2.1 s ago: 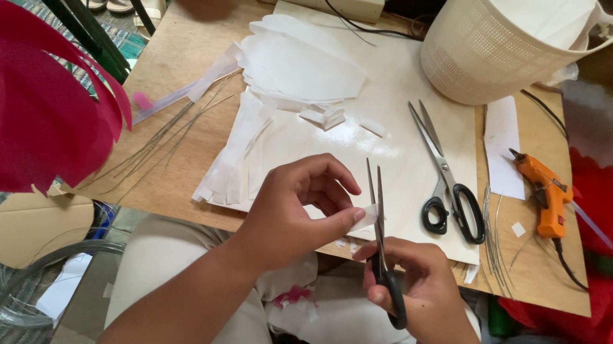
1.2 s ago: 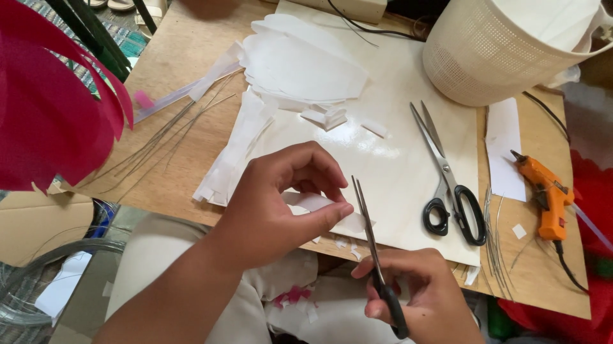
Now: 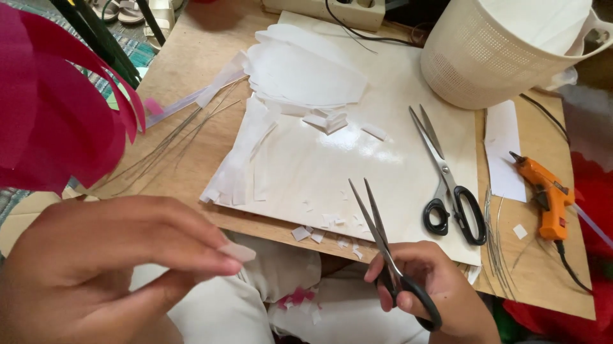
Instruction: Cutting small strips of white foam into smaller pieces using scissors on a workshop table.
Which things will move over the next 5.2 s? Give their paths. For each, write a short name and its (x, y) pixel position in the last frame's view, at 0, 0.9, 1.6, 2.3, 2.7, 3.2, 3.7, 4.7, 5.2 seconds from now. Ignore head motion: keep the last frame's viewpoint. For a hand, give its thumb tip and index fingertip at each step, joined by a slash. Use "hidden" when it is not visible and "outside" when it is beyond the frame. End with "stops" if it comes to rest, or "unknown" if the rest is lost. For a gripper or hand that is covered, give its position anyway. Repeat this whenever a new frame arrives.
black-handled scissors with dark blades: (385, 250) (385, 245) (394, 243) (433, 211) (455, 225) (447, 210) (404, 222) (389, 237) (387, 239)
white foam strip: (236, 252) (258, 133) hidden hidden hidden hidden hidden hidden hidden
white foam strip: (315, 120) (315, 120) (348, 173) (380, 225) (385, 229) (373, 203) (358, 184) (360, 220) (353, 216)
left hand: (213, 268)/(232, 268) (250, 136)/(266, 122) (311, 156)/(312, 149) (378, 231)/(383, 203) (377, 215)/(385, 206) (366, 189)/(359, 193) (359, 186)/(370, 172) (387, 219)/(377, 208) (383, 212)/(377, 198)
right hand: (403, 293)/(370, 282) (402, 288)/(371, 279) (409, 287)/(374, 271) (382, 234)/(394, 217) (401, 237)/(422, 221) (397, 229)/(411, 215) (379, 250)/(374, 223) (383, 278)/(362, 261) (377, 279)/(361, 265)

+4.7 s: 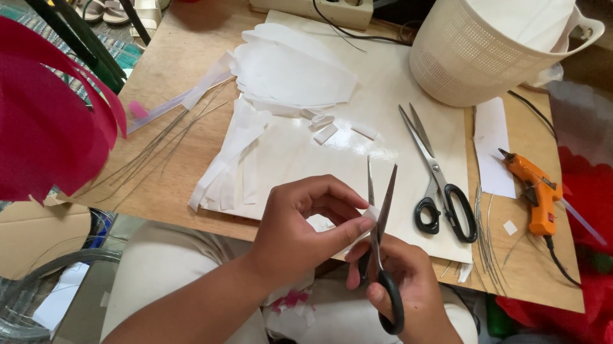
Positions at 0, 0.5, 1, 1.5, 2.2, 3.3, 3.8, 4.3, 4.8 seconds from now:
black-handled scissors with dark blades: (375, 241) (373, 242) (365, 245) (357, 253) (373, 253) (386, 250) (391, 245) (394, 244) (415, 211)
white foam strip: (345, 225) (339, 221) (317, 217) (309, 211) (225, 231) (247, 140) hidden hidden hidden
white foam strip: (326, 134) (326, 134) (326, 134) (326, 134) (326, 134) (326, 134) (337, 153) (350, 174) (364, 198)
left hand: (372, 222)/(362, 212) (368, 216)/(362, 202) (347, 213)/(348, 190) (338, 216)/(333, 186) (246, 224)/(247, 179) (237, 129)/(243, 83) (316, 164)/(334, 135) (290, 167)/(312, 160) (354, 198)/(356, 188)
right hand: (368, 284)/(350, 264) (362, 285)/(349, 269) (358, 295)/(347, 276) (345, 307)/(343, 290) (367, 307)/(357, 292) (391, 298)/(367, 280) (388, 291)/(367, 273) (390, 284)/(370, 267) (389, 233)/(385, 214)

